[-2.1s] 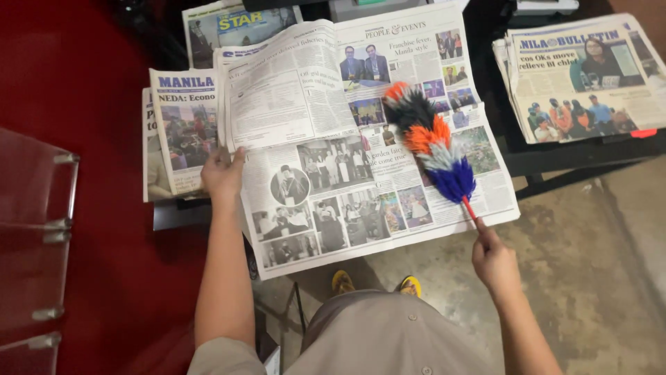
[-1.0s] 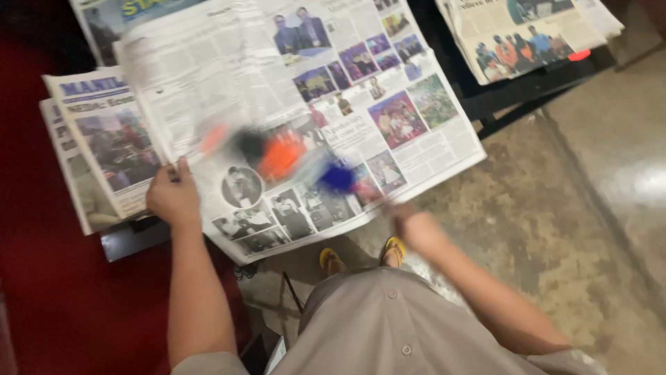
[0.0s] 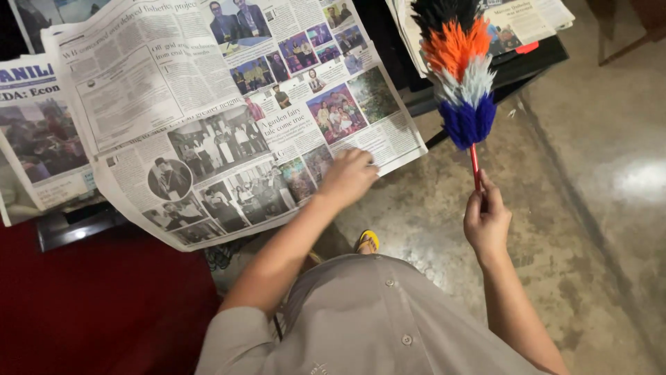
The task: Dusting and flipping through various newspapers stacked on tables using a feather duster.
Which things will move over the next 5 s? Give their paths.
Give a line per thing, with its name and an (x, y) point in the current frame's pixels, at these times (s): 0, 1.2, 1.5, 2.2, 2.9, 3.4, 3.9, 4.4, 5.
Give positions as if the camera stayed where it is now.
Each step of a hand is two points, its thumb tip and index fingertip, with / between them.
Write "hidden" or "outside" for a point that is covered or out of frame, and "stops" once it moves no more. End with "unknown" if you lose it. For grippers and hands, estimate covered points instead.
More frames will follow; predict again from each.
multicolored feather duster: (462, 75) (430, 70) (354, 98) (349, 89) (326, 82) (295, 62) (325, 99) (453, 72) (486, 57)
Manila Bulletin newspaper with POGO headline: (241, 104) (248, 110) (260, 110) (258, 108) (262, 109) (259, 114) (251, 110) (249, 106) (251, 111)
left hand: (379, 178)/(373, 174) (315, 152)/(319, 159) (229, 192)/(240, 203) (123, 195)/(138, 178) (129, 158)/(128, 164) (129, 161)/(125, 166) (113, 160)/(112, 166) (272, 132)/(228, 117) (393, 168)/(387, 167)
right hand: (478, 195)/(480, 173) (439, 192)/(444, 169) (407, 188)/(401, 165) (389, 180)/(389, 159) (364, 187)/(364, 160) (339, 167)/(336, 145) (392, 209)/(386, 198) (475, 186)/(471, 170) (493, 177)/(496, 154)

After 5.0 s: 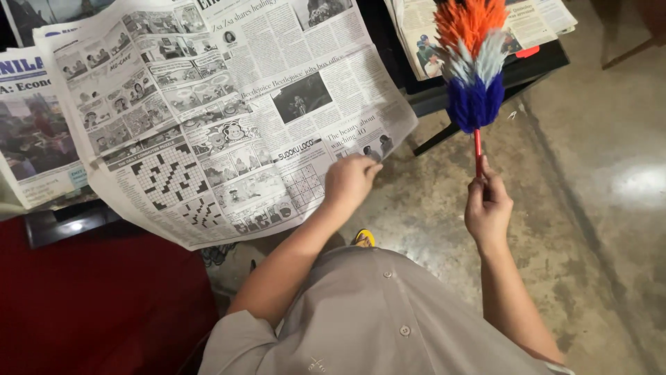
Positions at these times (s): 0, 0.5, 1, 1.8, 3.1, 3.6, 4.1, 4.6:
multicolored feather duster: (473, 60) (446, 66) (320, 92) (249, 108) (310, 105) (416, 100) (466, 75) (405, 72)
Manila Bulletin newspaper with POGO headline: (237, 109) (235, 111) (252, 111) (265, 115) (264, 122) (251, 116) (248, 117) (201, 146)
left hand: (381, 170)/(375, 168) (354, 157)/(352, 156) (234, 213)/(237, 224) (142, 157)/(137, 162) (122, 154)/(113, 166) (118, 148)/(93, 156) (379, 190)/(382, 182) (204, 235)/(206, 237)
right hand: (478, 181)/(482, 158) (465, 185)/(469, 162) (398, 187)/(391, 164) (367, 189)/(359, 166) (386, 214)/(387, 202) (438, 214)/(437, 205) (466, 198)/(472, 176) (440, 188)/(442, 165)

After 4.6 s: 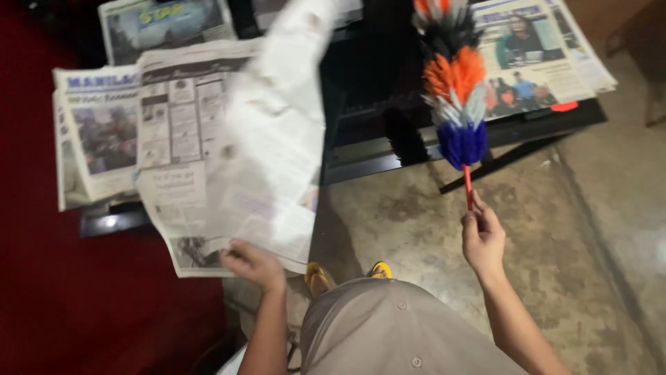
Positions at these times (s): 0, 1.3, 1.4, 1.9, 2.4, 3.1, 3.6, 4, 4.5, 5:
multicolored feather duster: (456, 102) (162, 187) (145, 277) (307, 83) (319, 89) (319, 89) (332, 72) (251, 163) (337, 139) (453, 114)
Manila Bulletin newspaper with POGO headline: (245, 156) (207, 193) (209, 192) (217, 198) (223, 208) (268, 145) (274, 150) (274, 154) (252, 152) (334, 139)
left hand: (237, 241)/(239, 243) (185, 295)/(183, 293) (186, 294)/(183, 293) (184, 303)/(176, 303) (169, 312)/(164, 311) (161, 192)/(151, 195) (175, 221)/(171, 215) (189, 237)/(183, 237) (127, 174)/(114, 171) (374, 207)/(365, 167)
right hand: (471, 215)/(475, 193) (330, 201)/(313, 188) (316, 212)/(303, 206) (386, 133)/(381, 114) (325, 125)/(334, 116) (399, 125)/(410, 125) (394, 142)/(397, 140) (359, 221)/(356, 216) (396, 205)/(391, 195) (444, 206)/(448, 188)

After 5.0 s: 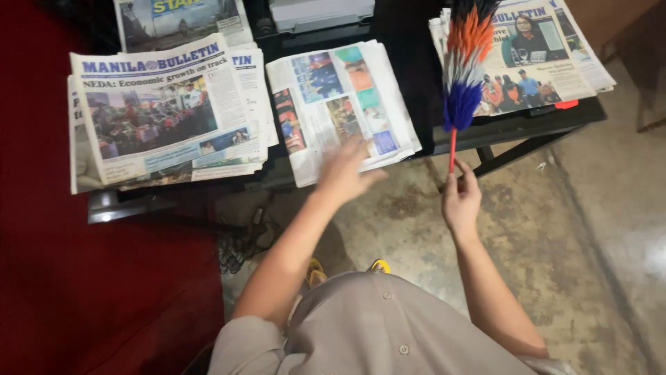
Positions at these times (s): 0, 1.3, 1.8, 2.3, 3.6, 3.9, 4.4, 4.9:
multicolored feather duster: (465, 68) (372, 110) (396, 91) (202, 117) (340, 84) stops
Manila Bulletin newspaper with POGO headline: (341, 109) (329, 106) (159, 53) (189, 128) (168, 134) (168, 132) (172, 139) (177, 139)
stack of newspapers with NEDA headline: (164, 115) (164, 115) (164, 115) (164, 115) (3, 161) (34, 171) (92, 191) (169, 192)
left hand: (381, 177)/(372, 137) (298, 134)/(297, 137) (156, 122)/(162, 94) (182, 191)/(184, 170) (65, 137)/(86, 151) (105, 154)/(88, 156) (111, 159)/(77, 150) (184, 226)/(176, 179)
right hand: (449, 176)/(453, 158) (439, 201)/(437, 188) (446, 184)/(444, 177) (314, 151)/(307, 145) (196, 145)/(221, 109) (189, 147)/(227, 108) (198, 154)/(237, 116) (168, 95)/(174, 70)

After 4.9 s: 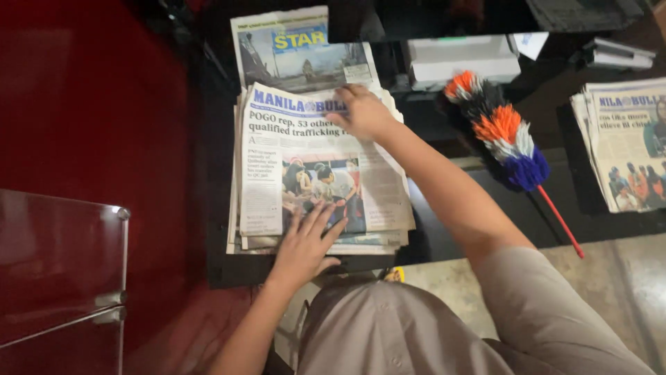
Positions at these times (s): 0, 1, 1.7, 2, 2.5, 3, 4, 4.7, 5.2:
multicolored feather duster: (512, 146) (512, 146) (486, 167) outside outside outside outside outside outside
Manila Bulletin newspaper with POGO headline: (321, 161) (311, 186) (223, 145) stops
stack of newspapers with NEDA headline: (359, 242) (373, 172) stops
Manila Bulletin newspaper with Marcos headline: (630, 146) (630, 146) (630, 146) (630, 146) (614, 161) (622, 164) (601, 161) (594, 160) (600, 180)
left hand: (333, 262)/(346, 218) (335, 250)/(344, 207) (465, 208)/(461, 200) (595, 163)/(582, 161) (573, 126)/(562, 125) (586, 126)/(570, 120) (563, 122)/(551, 115) (560, 114)/(547, 114) (540, 138)/(537, 128)
right hand: (330, 118)/(339, 92) (369, 143)/(382, 105) (541, 236)/(540, 225) (664, 239)/(664, 230) outside outside outside outside (664, 272)/(656, 279)

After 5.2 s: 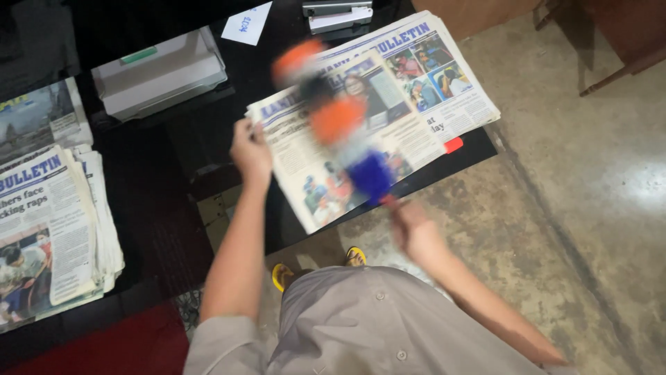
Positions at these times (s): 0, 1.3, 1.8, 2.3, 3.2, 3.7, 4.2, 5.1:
multicolored feather duster: (348, 141) (283, 170) (259, 164) (259, 164) (259, 164) (259, 164) (160, 220) (236, 180)
Manila Bulletin newspaper with Marcos headline: (346, 141) (243, 185) (204, 200) (259, 233) (166, 213) (246, 181) (245, 179) (253, 181)
left hand: (261, 129)/(254, 121) (179, 199)/(160, 190) (139, 215)/(128, 217) (196, 290)/(196, 286) outside (170, 187)/(173, 194) (190, 206)/(182, 204) (168, 146)/(160, 144)
right hand: (395, 216)/(395, 223) (383, 187)/(383, 168) (316, 179)/(315, 158) (318, 183)/(331, 169) (333, 223)/(329, 203) (359, 197)/(377, 185) (331, 245)/(318, 223) (357, 228)/(345, 208)

